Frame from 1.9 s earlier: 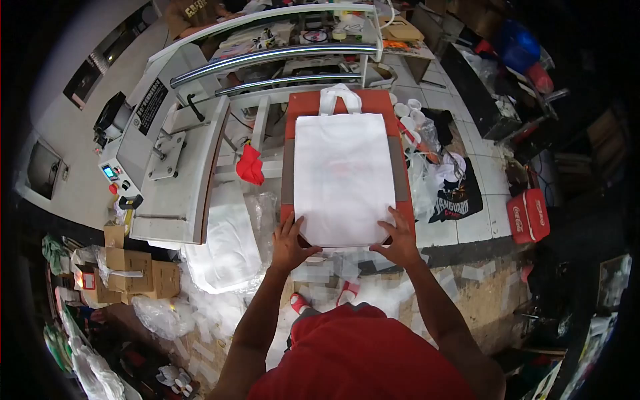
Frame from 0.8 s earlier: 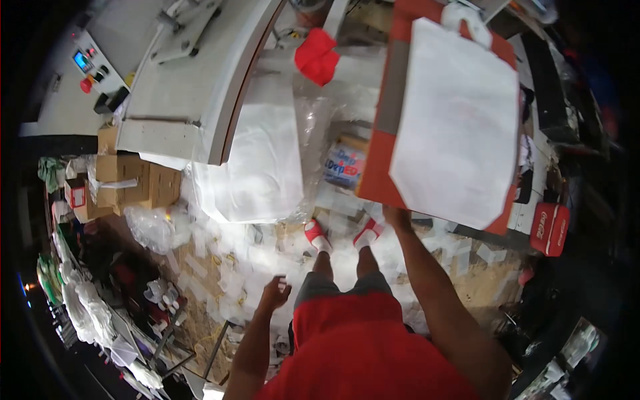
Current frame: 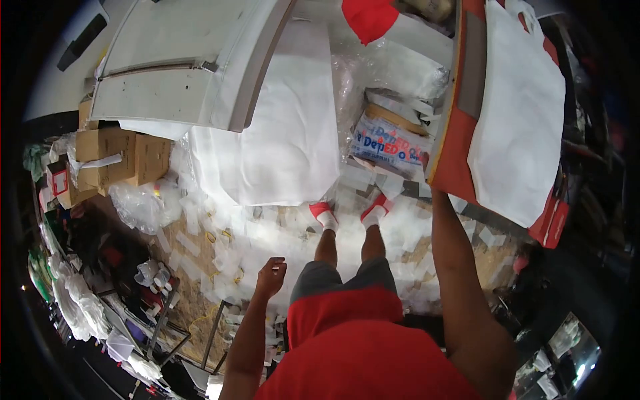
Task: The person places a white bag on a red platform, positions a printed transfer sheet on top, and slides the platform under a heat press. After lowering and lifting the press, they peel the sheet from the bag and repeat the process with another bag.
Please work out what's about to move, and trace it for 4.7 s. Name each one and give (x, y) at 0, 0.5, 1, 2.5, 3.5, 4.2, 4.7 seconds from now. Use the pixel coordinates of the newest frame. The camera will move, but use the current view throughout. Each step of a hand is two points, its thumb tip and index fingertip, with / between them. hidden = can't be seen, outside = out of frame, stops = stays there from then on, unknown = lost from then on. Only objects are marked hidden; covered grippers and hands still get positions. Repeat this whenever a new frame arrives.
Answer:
heat press head: (180, 40) (180, 40) (180, 40) (180, 40) (180, 40) (180, 40) outside
printed transfer sheet: hidden hidden hidden (553, 123) (564, 137) stops
left hand: (284, 262)/(281, 257) (279, 283)/(275, 279) (301, 267)/(297, 260) (515, 127)/(522, 100) (516, 125)/(526, 98) (273, 298)/(269, 295) (229, 261)/(231, 258)

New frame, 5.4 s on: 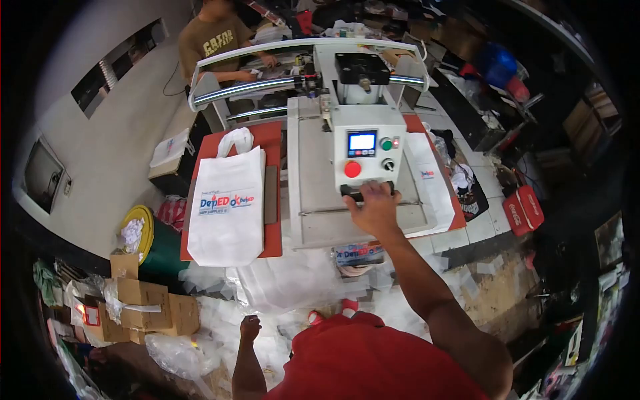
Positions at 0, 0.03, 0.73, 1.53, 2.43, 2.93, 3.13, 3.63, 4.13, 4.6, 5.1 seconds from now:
heat press head: (362, 160) (368, 160) (401, 152) stops
printed transfer sheet: (227, 201) (227, 201) (227, 201) (228, 203) (189, 316) hidden hidden hidden hidden hidden hidden
white tote bag: hidden hidden hidden hidden hidden hidden hidden (285, 270) (292, 326) (132, 143) (232, 209)
left hand: (257, 316)/(258, 316) (257, 314)/(259, 314) (236, 253)/(236, 251) (252, 181)/(250, 173) (199, 335)/(195, 333) (246, 283)/(238, 278) (242, 297)/(237, 293) (237, 339)/(233, 338) (231, 326)/(229, 308) (61, 181)/(43, 175) (190, 226)/(188, 213)
right hand: (346, 198)/(361, 191) (354, 196)/(368, 190) (417, 189)/(422, 183) (407, 282)/(409, 283) (432, 189)/(441, 184) (427, 201)/(433, 198) (322, 250)/(334, 242) (313, 274)/(321, 270) (327, 307)/(326, 308) (129, 113)/(122, 72) (249, 215)/(249, 206)

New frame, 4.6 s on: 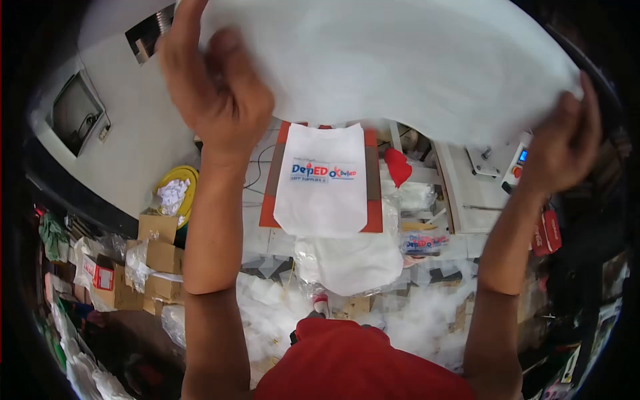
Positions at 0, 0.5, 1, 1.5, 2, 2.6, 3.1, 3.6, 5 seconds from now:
white tote bag: (390, 65) (325, 181) stops
printed transfer sheet: hidden hidden hidden hidden hidden hidden (449, 244) (435, 277) (324, 169)
left hand: (249, 37)/outside (281, 191)/(280, 176) (283, 194)/(280, 182) (268, 192)/(266, 187) (271, 323)/(266, 321) (293, 307)/(290, 309) (278, 323)/(276, 324) (289, 299)/(288, 299) (289, 190)/(285, 168)
right hand: (555, 93)/(562, 72) (359, 188)/(358, 180) (360, 190)/(361, 181) (377, 191)/(378, 186) (443, 247)/(449, 245) (447, 240)/(451, 237) (459, 251)/(462, 248) (465, 279)/(463, 280) (350, 191)/(354, 176)

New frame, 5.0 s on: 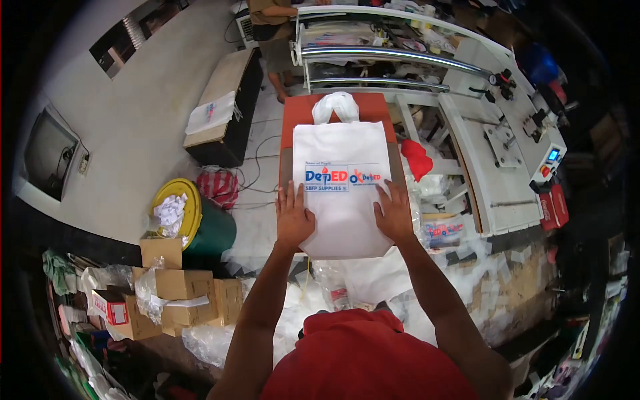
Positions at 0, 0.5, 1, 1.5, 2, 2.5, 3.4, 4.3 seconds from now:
heat press head: (510, 158) (510, 158) (510, 158) (510, 158) (510, 158) (510, 158) (476, 157) (354, 156)
left hand: (306, 208)/(299, 183) (308, 211)/(304, 187) (309, 211)/(306, 187) (308, 209)/(305, 187) (304, 208)/(296, 184) (272, 306)/(263, 297) (338, 331)/(337, 329) (380, 379)/(377, 377)
right hand: (378, 203)/(380, 186) (376, 205)/(376, 190) (377, 206)/(376, 191) (376, 205)/(376, 190) (384, 202)/(387, 185) (539, 197)/(546, 190) (498, 196)/(502, 190) (411, 219)/(409, 202)

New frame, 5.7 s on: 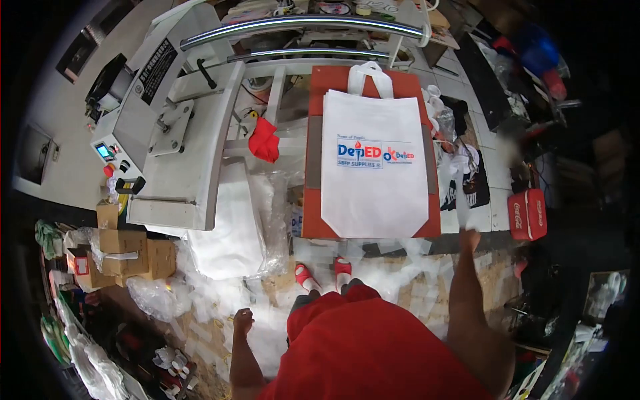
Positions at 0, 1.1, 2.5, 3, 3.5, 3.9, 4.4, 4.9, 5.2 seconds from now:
white tote bag: hidden (241, 242) (374, 165) stops
printed transfer sheet: hidden hidden hidden hidden hidden hidden (317, 222) (308, 262) (356, 266)
left hand: (250, 309)/(249, 307) (222, 300)/(220, 299) (330, 182)/(327, 166) (331, 186)/(326, 171) (329, 185)/(323, 171) (277, 265)/(276, 258) (279, 356)/(277, 356) (294, 272)/(287, 257) (330, 246)/(330, 242)
right hand: (458, 226)/(465, 228) (260, 230)/(261, 225) (424, 186)/(424, 173) (423, 188)/(423, 176) (423, 186)/(427, 176) (411, 240)/(414, 234) (307, 216)/(307, 202) (325, 255)/(321, 252) (384, 257)/(383, 237)

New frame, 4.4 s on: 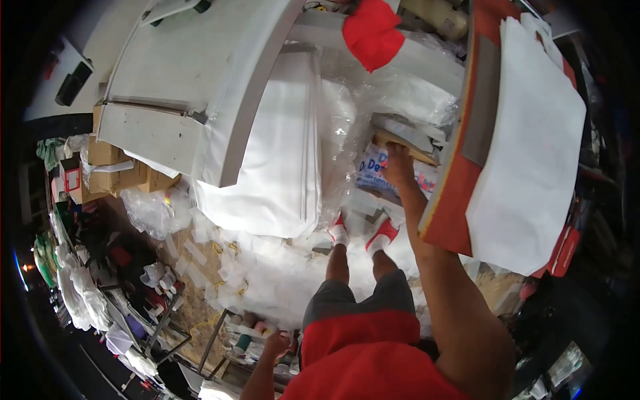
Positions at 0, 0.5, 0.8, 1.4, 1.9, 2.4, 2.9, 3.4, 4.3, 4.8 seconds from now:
heat press head: (190, 60) (190, 60) (190, 60) (190, 60) (190, 60) (190, 60) (190, 60) (190, 60) outside outside
printed transfer sheet: (390, 175) (380, 246) (475, 311) (540, 156) (545, 152) stops
left hand: (289, 333)/(286, 329) (367, 273)/(364, 249) (475, 291)/(473, 280) (522, 121)/(520, 98) (521, 170)/(528, 136) unknown
right hand: (382, 164)/(388, 145) (411, 247)/(408, 242) (512, 313)/(528, 290) (578, 212)/(587, 204) (568, 212)/(577, 198) (565, 211)/(577, 195) (564, 211)/(574, 196) (576, 212)/(591, 200) (66, 113)/(64, 89) (96, 123)/(130, 56)

